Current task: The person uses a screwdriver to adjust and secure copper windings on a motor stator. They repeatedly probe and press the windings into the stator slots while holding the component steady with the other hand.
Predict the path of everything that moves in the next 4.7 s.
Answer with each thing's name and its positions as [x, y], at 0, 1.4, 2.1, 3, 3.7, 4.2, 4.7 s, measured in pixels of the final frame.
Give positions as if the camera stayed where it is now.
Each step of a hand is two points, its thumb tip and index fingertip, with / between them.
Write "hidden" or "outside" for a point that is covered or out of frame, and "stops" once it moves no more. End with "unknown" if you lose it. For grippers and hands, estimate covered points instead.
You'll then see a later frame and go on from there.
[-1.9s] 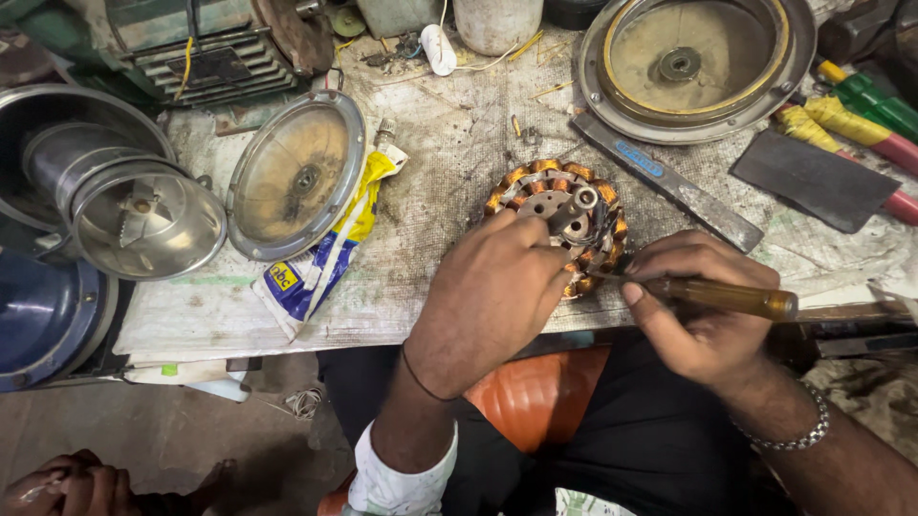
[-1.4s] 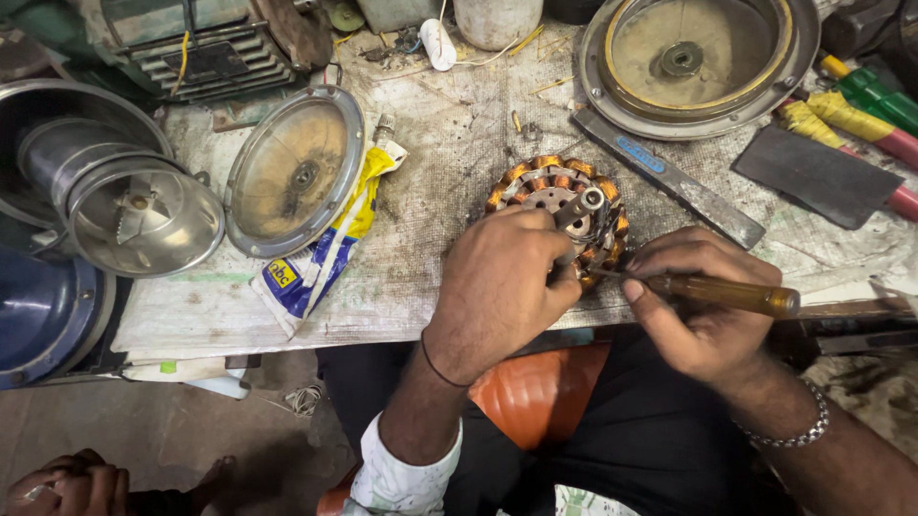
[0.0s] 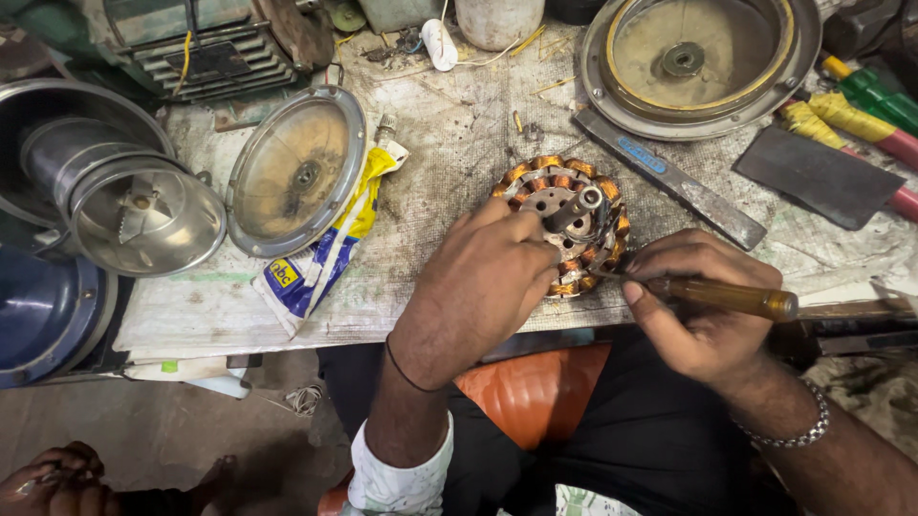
amber-handled screwdriver: [700, 291] [700, 290] [657, 336] [646, 344] [670, 306] [660, 324] [676, 296]
left hand: [553, 280]/[550, 266] [546, 270]/[554, 257] [566, 309]/[566, 259] [564, 302]/[563, 272] [571, 305]/[558, 271] [573, 296]/[573, 242] [576, 302]/[567, 271]
right hand: [631, 281]/[644, 274] [633, 280]/[644, 275] [602, 310]/[620, 300] [610, 331]/[604, 299] [604, 297]/[606, 282] [603, 301]/[626, 290] [624, 295]/[628, 277]

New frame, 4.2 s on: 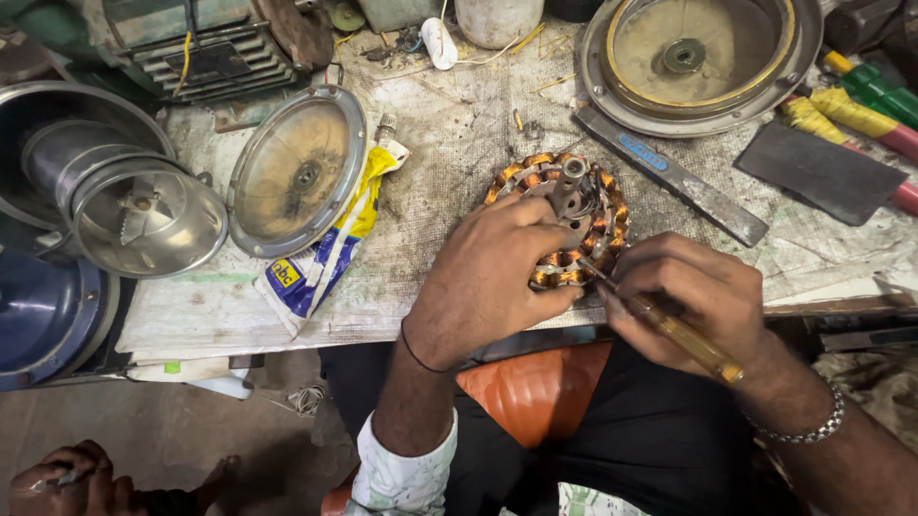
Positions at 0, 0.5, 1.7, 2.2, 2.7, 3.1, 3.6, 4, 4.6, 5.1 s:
amber-handled screwdriver: [663, 321] [678, 293] [695, 285] [713, 267] [680, 312] [664, 313] [658, 327] [668, 295] [618, 351] [645, 328]
left hand: [575, 294]/[575, 240] [578, 300]/[569, 269] [554, 300]/[560, 249] [585, 290]/[584, 231] [584, 286]/[581, 220] [585, 291]/[586, 230] [583, 290]/[601, 239] [594, 291]/[589, 239] [573, 285]/[601, 231] [572, 296]/[592, 224]
right hand: [605, 299]/[629, 287] [626, 293]/[631, 275] [624, 280]/[646, 265] [642, 260]/[658, 236] [616, 290]/[634, 275] [609, 295]/[624, 280] [606, 299]/[613, 283] [614, 284]/[617, 268] [588, 321]/[597, 295] [602, 301]/[607, 286]

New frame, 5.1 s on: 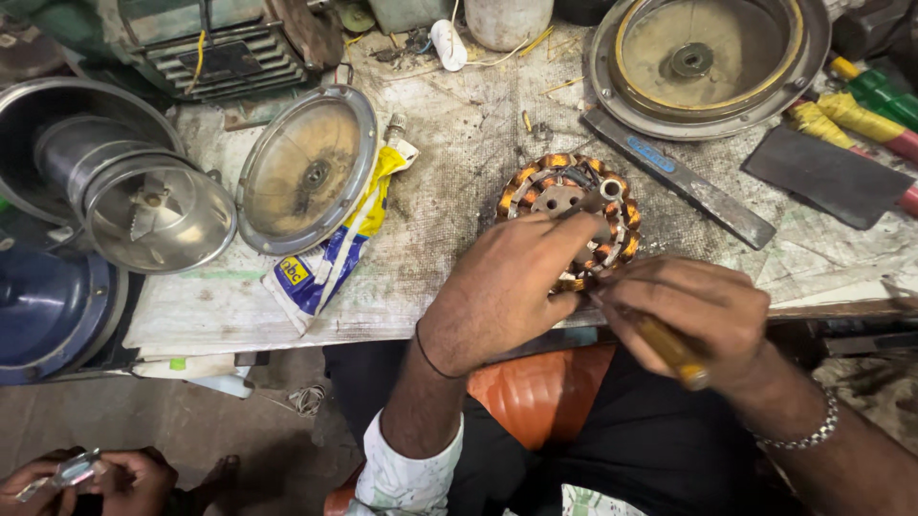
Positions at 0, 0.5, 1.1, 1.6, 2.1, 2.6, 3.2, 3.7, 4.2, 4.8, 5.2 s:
amber-handled screwdriver: [650, 330] [677, 309] [690, 293] [643, 344] [635, 346] [608, 354] [693, 340] [668, 337] [663, 331] [679, 296] [647, 339]
left hand: [578, 298]/[598, 226] [586, 292]/[597, 224] [586, 294]/[594, 237] [580, 296]/[588, 228] [573, 293]/[588, 226] [574, 290]/[588, 239] [566, 307]/[569, 232] [594, 292]/[595, 226] [591, 297]/[598, 226] [591, 293]/[593, 242] [589, 291]/[596, 224]
right hand: [607, 302]/[612, 288] [617, 299]/[631, 282] [625, 289]/[640, 273] [608, 322]/[617, 299] [595, 316]/[618, 305] [591, 320]/[589, 301] [633, 295]/[656, 288] [612, 304]/[642, 295] [607, 297]/[630, 296] [615, 285]/[634, 277] [602, 305]/[617, 302]

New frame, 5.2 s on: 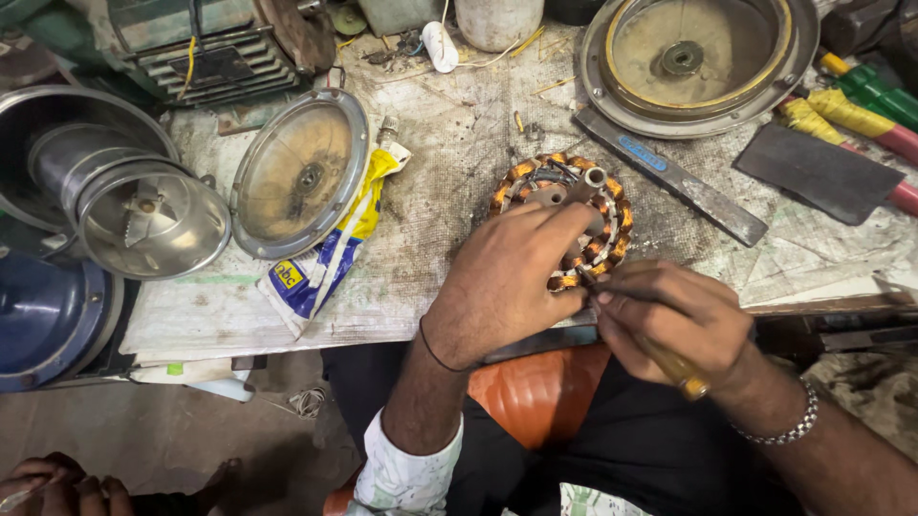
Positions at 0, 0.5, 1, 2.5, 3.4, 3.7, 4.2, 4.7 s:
amber-handled screwdriver: [643, 337] [631, 344] [658, 343] [659, 336] [673, 319] [672, 311] [654, 327] [655, 310]
left hand: [584, 290]/[590, 223] [588, 279]/[596, 228] [591, 287]/[604, 225] [575, 298]/[584, 238] [568, 305]/[575, 229] [570, 298]/[583, 228] [568, 302]/[576, 227] [582, 296]/[582, 215]
right hand: [598, 304]/[612, 300] [586, 310]/[601, 302] [610, 307]/[622, 297] [606, 296]/[621, 291] [614, 291]/[651, 284] [619, 280]/[660, 275] [601, 297]/[633, 295] [611, 290]/[624, 265]

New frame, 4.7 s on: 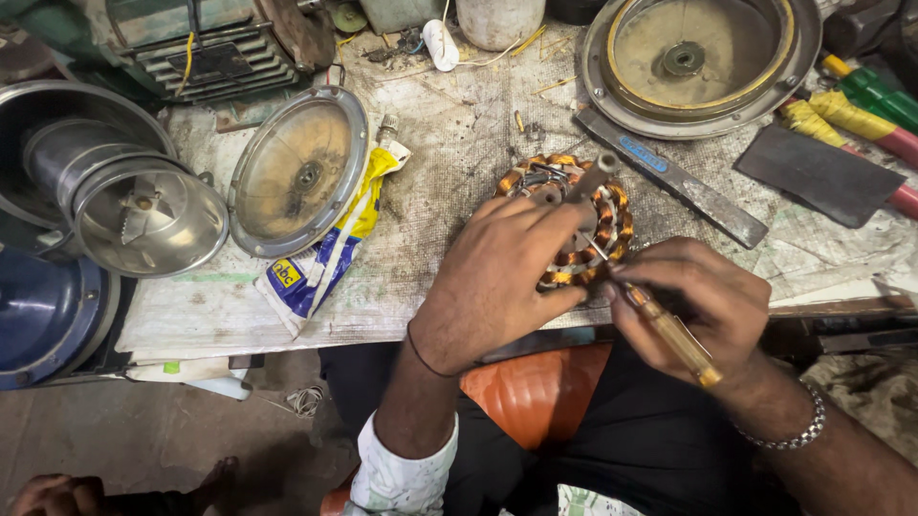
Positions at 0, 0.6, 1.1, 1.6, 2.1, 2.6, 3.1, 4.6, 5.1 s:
amber-handled screwdriver: [654, 311] [667, 316] [680, 295] [679, 299] [673, 313] [659, 318] [663, 312] [681, 290] [702, 292]
left hand: [581, 296]/[582, 215] [596, 288]/[591, 220] [596, 281]/[578, 241] [600, 284]/[578, 233] [595, 280]/[575, 230] [589, 276]/[576, 242] [585, 281]/[577, 250] [584, 284]/[574, 244] [593, 300]/[585, 226]
right hand: [610, 291]/[623, 266] [613, 293]/[626, 279] [622, 280]/[629, 270] [621, 282]/[627, 273] [618, 290]/[626, 273] [611, 291]/[616, 272] [611, 291]/[616, 273] [620, 279]/[645, 268] [636, 279]/[667, 277]

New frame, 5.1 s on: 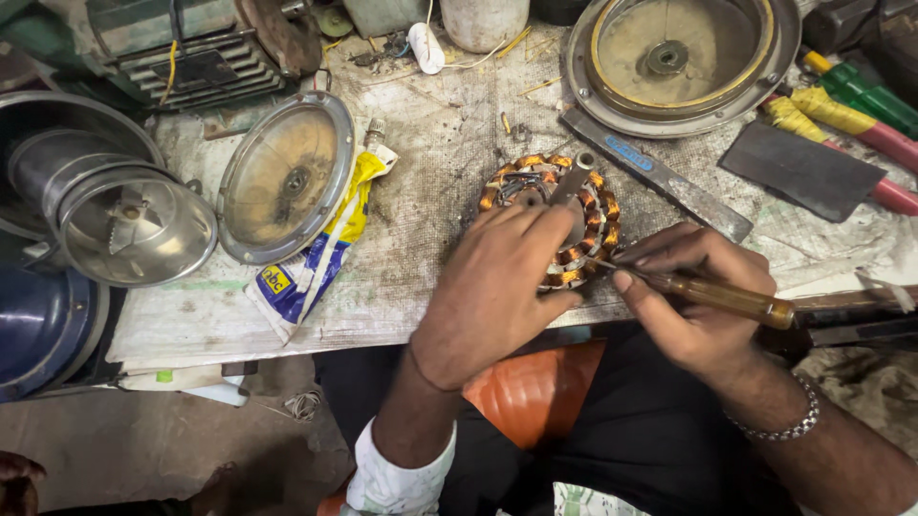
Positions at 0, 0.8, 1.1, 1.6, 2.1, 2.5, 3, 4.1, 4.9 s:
amber-handled screwdriver: [691, 288] [657, 313] [659, 315] [639, 321] [655, 311] [666, 303] [674, 279] [645, 318] [652, 313]
right hand: [627, 277]/[657, 275] [597, 288]/[627, 280] [598, 287]/[621, 282] [584, 293]/[610, 284] [590, 287]/[609, 277] [600, 281]/[619, 274] [605, 276]/[621, 268] [590, 295]/[603, 283] [590, 290]/[597, 275]

